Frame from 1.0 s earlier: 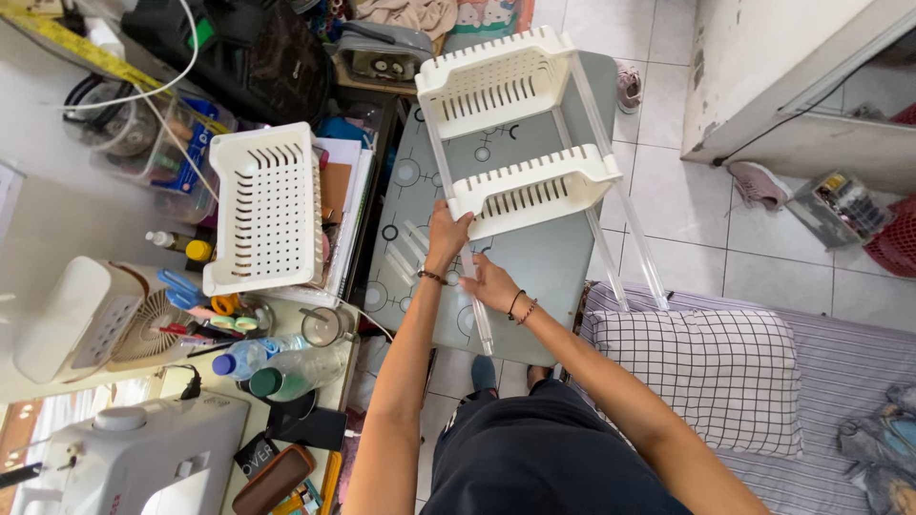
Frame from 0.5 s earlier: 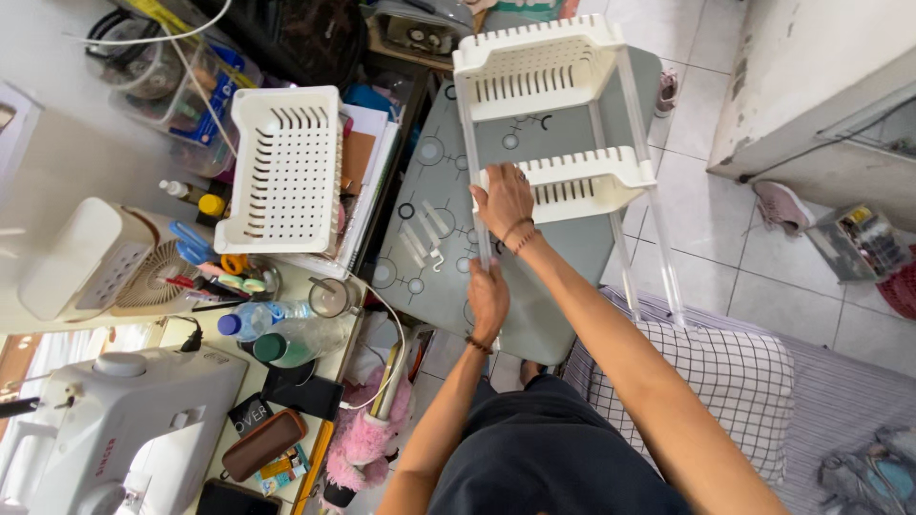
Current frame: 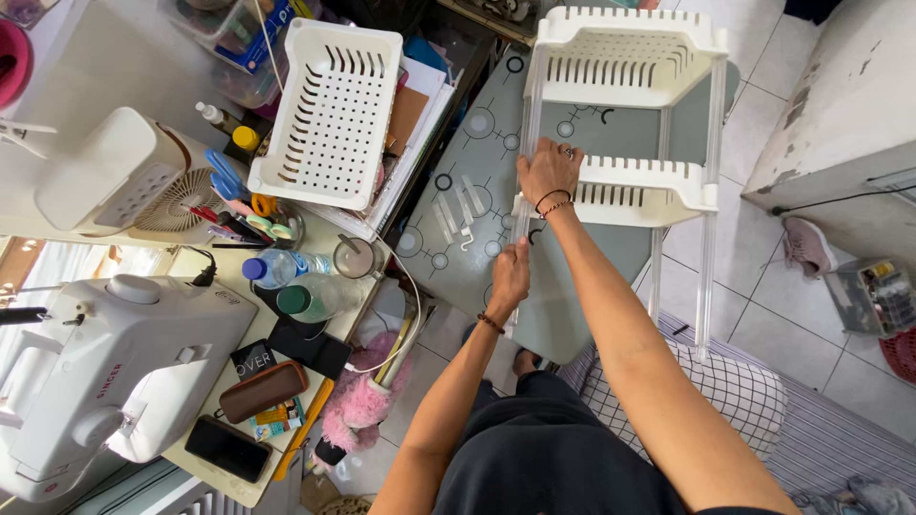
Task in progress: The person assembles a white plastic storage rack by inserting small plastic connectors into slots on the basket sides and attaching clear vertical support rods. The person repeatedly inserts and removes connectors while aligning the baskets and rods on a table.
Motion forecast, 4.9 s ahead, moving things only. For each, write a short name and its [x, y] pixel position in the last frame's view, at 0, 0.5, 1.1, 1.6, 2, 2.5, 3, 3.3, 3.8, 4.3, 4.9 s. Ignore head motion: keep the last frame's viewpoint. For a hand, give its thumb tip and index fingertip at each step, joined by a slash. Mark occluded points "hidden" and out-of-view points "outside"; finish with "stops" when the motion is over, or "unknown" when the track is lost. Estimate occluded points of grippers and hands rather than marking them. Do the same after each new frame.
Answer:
white plastic basket rack with clear rods: [624, 179] [600, 168] [616, 162] [625, 167] [624, 167] [621, 168] [634, 170] [642, 171] [640, 168] [626, 171] [624, 175]
left hand: [522, 239]/[526, 262] [534, 145]/[510, 147] [539, 139]/[526, 136] [541, 140]/[527, 138] [540, 142]/[527, 138] [539, 144]/[523, 139] [575, 154]/[529, 138] [592, 172]/[550, 112] [587, 193]/[596, 145] [580, 178]/[593, 141] [589, 185]/[594, 146]
right hand: [519, 159]/[539, 151] [527, 222]/[522, 238] [541, 199]/[528, 224] [533, 209]/[526, 230] [526, 212]/[525, 229] [537, 217]/[531, 236] [535, 226]/[544, 235] [529, 233]/[541, 244] [527, 229]/[525, 244] [502, 284]/[518, 287] [466, 233]/[478, 219]

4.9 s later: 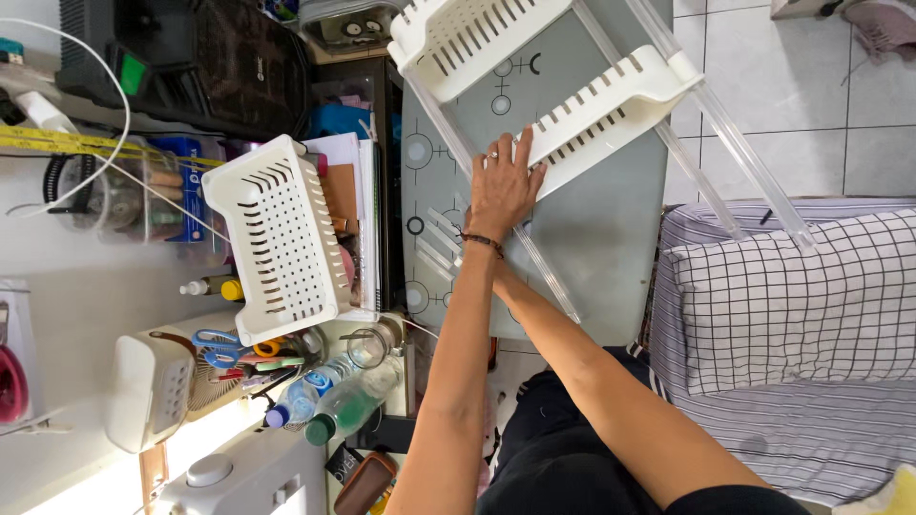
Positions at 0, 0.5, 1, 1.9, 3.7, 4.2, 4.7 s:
white plastic basket rack with clear rods: [584, 122] [594, 123] [587, 98] [566, 104] [574, 125] [565, 134] [570, 136]
left hand: [544, 168]/[527, 127] [541, 187]/[530, 131] [524, 183]/[483, 142] [611, 132]/[530, 84] [601, 138]/[551, 88] [597, 110]/[544, 107] [590, 102]/[538, 110]
right hand: [465, 256]/[469, 235] [531, 262]/[543, 254] [528, 248]/[541, 237] [550, 198]/[544, 234] [527, 193]/[525, 222] [549, 224]/[580, 226] [568, 204]/[577, 239]

